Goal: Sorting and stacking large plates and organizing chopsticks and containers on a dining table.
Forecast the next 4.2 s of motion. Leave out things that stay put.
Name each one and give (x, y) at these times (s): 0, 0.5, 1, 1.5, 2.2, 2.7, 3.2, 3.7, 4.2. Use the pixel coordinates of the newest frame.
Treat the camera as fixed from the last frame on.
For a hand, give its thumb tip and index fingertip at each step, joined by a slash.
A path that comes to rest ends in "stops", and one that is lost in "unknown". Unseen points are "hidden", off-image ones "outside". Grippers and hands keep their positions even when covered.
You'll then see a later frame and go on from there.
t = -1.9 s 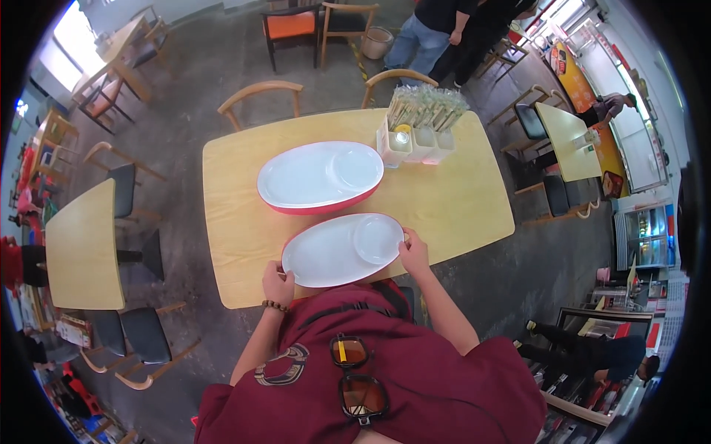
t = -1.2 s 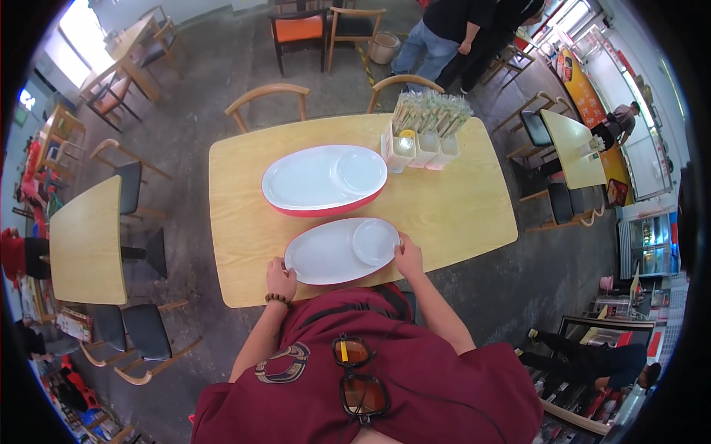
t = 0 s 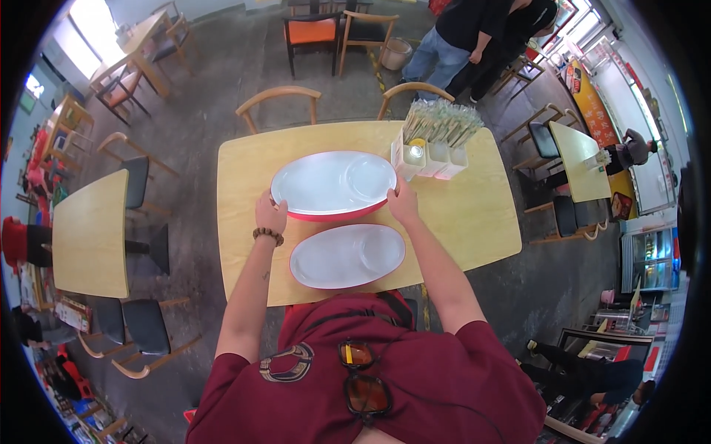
red and white oval plate: (333, 183) (336, 193) (349, 253) (347, 255) (350, 259) (350, 259) (350, 259) (350, 259) hidden
red and white oval plate: hidden hidden (335, 184) (335, 184) (335, 184) (335, 185) (334, 186) (343, 233) (348, 255)
left hand: (284, 201)/(273, 191) (283, 213)/(275, 204) (293, 270)/(288, 267) (296, 274)/(290, 270) (291, 255)/(279, 246) (286, 206)/(275, 191) (283, 207)/(273, 191) (284, 251)/(277, 248) (295, 273)/(289, 268)
right hand: (390, 191)/(394, 175) (396, 200)/(399, 186) (406, 257)/(409, 242) (402, 260)/(406, 243) (406, 238)/(414, 228) (391, 190)/(396, 174) (391, 193)/(394, 176) (405, 240)/(407, 220) (404, 260)/(408, 241)

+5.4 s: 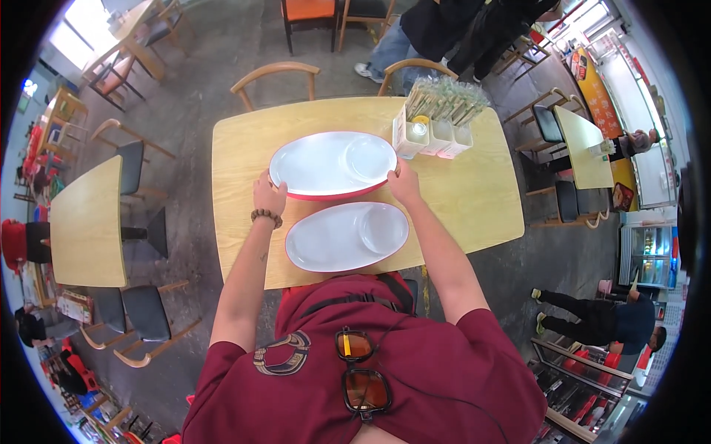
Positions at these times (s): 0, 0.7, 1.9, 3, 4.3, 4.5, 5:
red and white oval plate: (333, 163) (342, 213) (348, 237) (347, 237) hidden hidden hidden
red and white oval plate: hidden (334, 163) (334, 163) (333, 166) (349, 236) stops
left hand: (284, 184)/(270, 170) (281, 230)/(273, 227) (293, 248)/(282, 240) (283, 186)/(271, 175) (293, 254)/(285, 252) (293, 249)/(281, 241) (288, 187)/(274, 177)
right hand: (391, 172)/(393, 158) (407, 218)/(410, 201) (407, 235)/(413, 221) (390, 173)/(392, 158) (407, 240)/(412, 221) (410, 234)/(418, 218) (391, 178)/(396, 168)

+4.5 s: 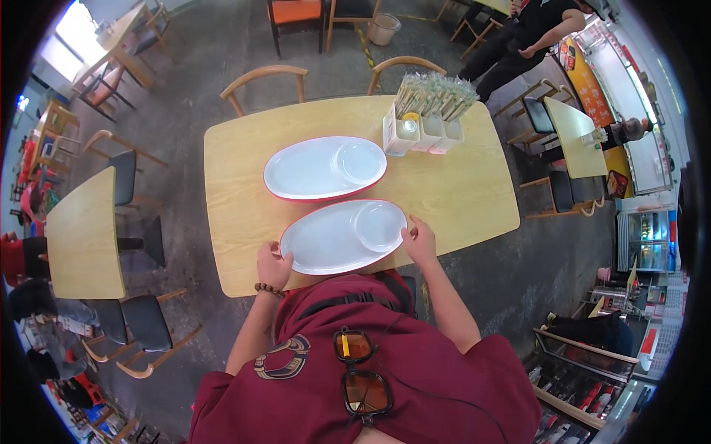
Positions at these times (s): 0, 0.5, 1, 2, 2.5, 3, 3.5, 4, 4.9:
red and white oval plate: (325, 168) (324, 167) (324, 168) (343, 235) (341, 235) (343, 241) (343, 241) (343, 241) hidden
red and white oval plate: hidden hidden hidden (325, 169) (325, 169) (325, 169) (326, 170) (337, 201) (342, 238)
left hand: (288, 253)/(276, 246) (279, 191)/(266, 182) (276, 191)/(264, 178) (287, 256)/(280, 254) (288, 259)/(281, 256) (275, 211)/(261, 203) (277, 194)/(267, 183) (274, 224)/(267, 223) (280, 245)/(270, 240)
right hand: (404, 231)/(411, 215) (382, 177)/(387, 166) (378, 174)/(380, 156) (404, 235)/(408, 221) (402, 235)/(406, 219) (396, 190)/(402, 181) (379, 173)/(381, 161) (403, 201)/(405, 187) (409, 216)/(414, 207)

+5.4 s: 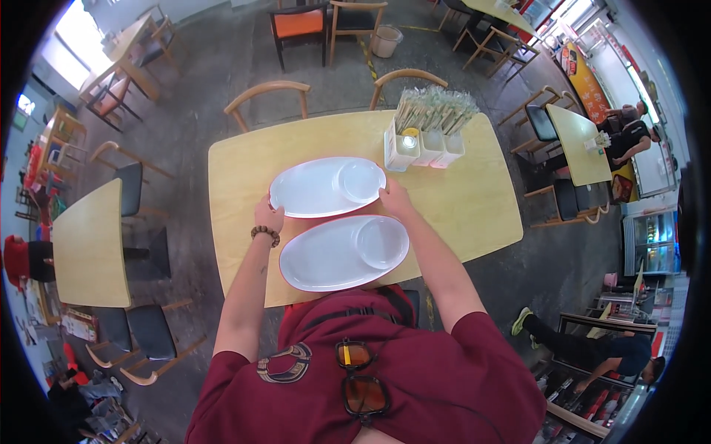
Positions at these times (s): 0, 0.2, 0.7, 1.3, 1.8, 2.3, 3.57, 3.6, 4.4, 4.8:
red and white oval plate: (328, 186) (329, 186) (335, 197) (345, 253) (346, 252) (346, 252) hidden hidden hidden hidden
red and white oval plate: hidden hidden hidden (329, 186) (329, 186) (328, 188) (346, 252) stops
left hand: (282, 207)/(268, 195) (282, 208)/(270, 194) (273, 218)/(266, 213) (287, 269)/(280, 268) (283, 256)/(273, 252) (285, 210)/(277, 199) (289, 275)/(280, 270) (290, 275)/(281, 271) (277, 210)/(265, 204) (280, 203)/(273, 198)
right hand: (380, 190)/(384, 184) (381, 190)/(382, 183) (401, 197)/(402, 187) (408, 247)/(411, 236) (412, 229)/(416, 222) (379, 189)/(383, 181) (409, 245)/(413, 233) (409, 245)/(413, 233) (386, 191)/(392, 183) (380, 184)/(381, 179)

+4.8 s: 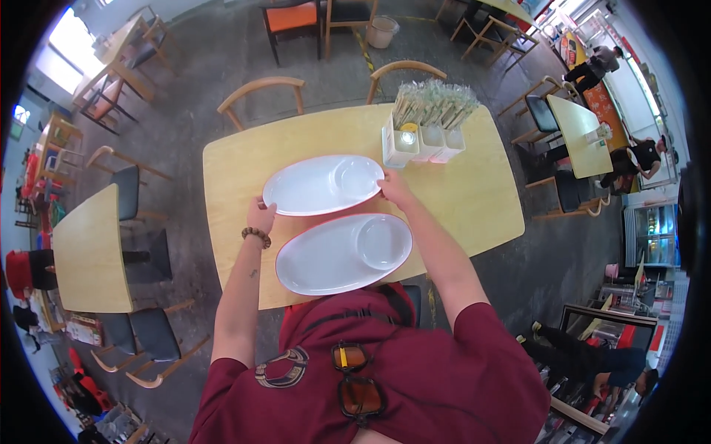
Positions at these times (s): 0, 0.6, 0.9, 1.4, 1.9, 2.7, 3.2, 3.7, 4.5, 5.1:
red and white oval plate: (323, 185) (340, 244) (343, 255) (342, 254) (342, 251) (327, 187) (329, 190) (326, 189) (322, 174) (322, 172)
left hand: (276, 205)/(268, 200) (276, 258)/(270, 265) (281, 270)/(276, 277) (285, 272)/(283, 265) (286, 265)/(290, 257) (267, 202)/(274, 209) (252, 215)/(258, 204) (241, 230)/(250, 208) (239, 202)/(242, 184) (245, 188)/(237, 180)
right hand: (376, 181)/(377, 175) (412, 226)/(413, 223) (411, 236)/(413, 231) (408, 235)/(406, 233) (409, 232)/(398, 234) (389, 176)/(380, 183) (392, 180)/(386, 175) (400, 177)/(390, 174) (384, 164)/(379, 151) (384, 163)/(384, 154)

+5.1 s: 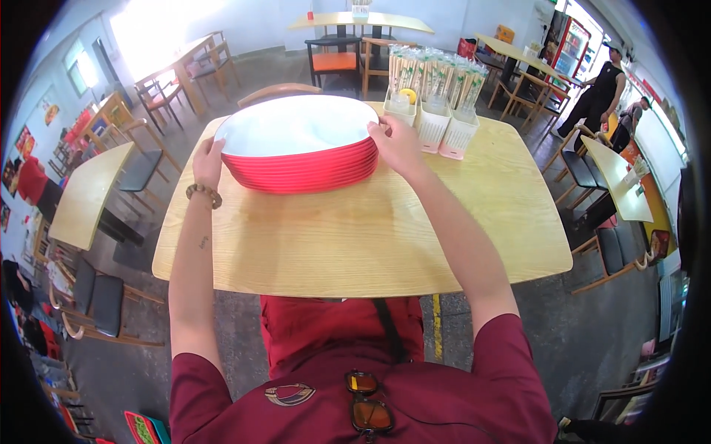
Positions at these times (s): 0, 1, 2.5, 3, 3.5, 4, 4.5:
red and white oval plate: hidden (299, 133) (295, 155) (322, 257) stops
red and white oval plate: (297, 125) (323, 252) (317, 254) hidden hidden hidden hidden
left hand: (220, 138)/(219, 135) (237, 256)/(231, 254) (202, 175)/(202, 158) (230, 263)/(231, 246) (237, 266)/(236, 247) (215, 147)/(224, 151) (236, 151)/(234, 150)
right hand: (373, 126)/(377, 125) (420, 243)/(426, 240) (403, 152)/(396, 137) (419, 253)/(418, 222) (411, 259)/(412, 225) (379, 141)/(383, 136) (390, 141)/(386, 132)

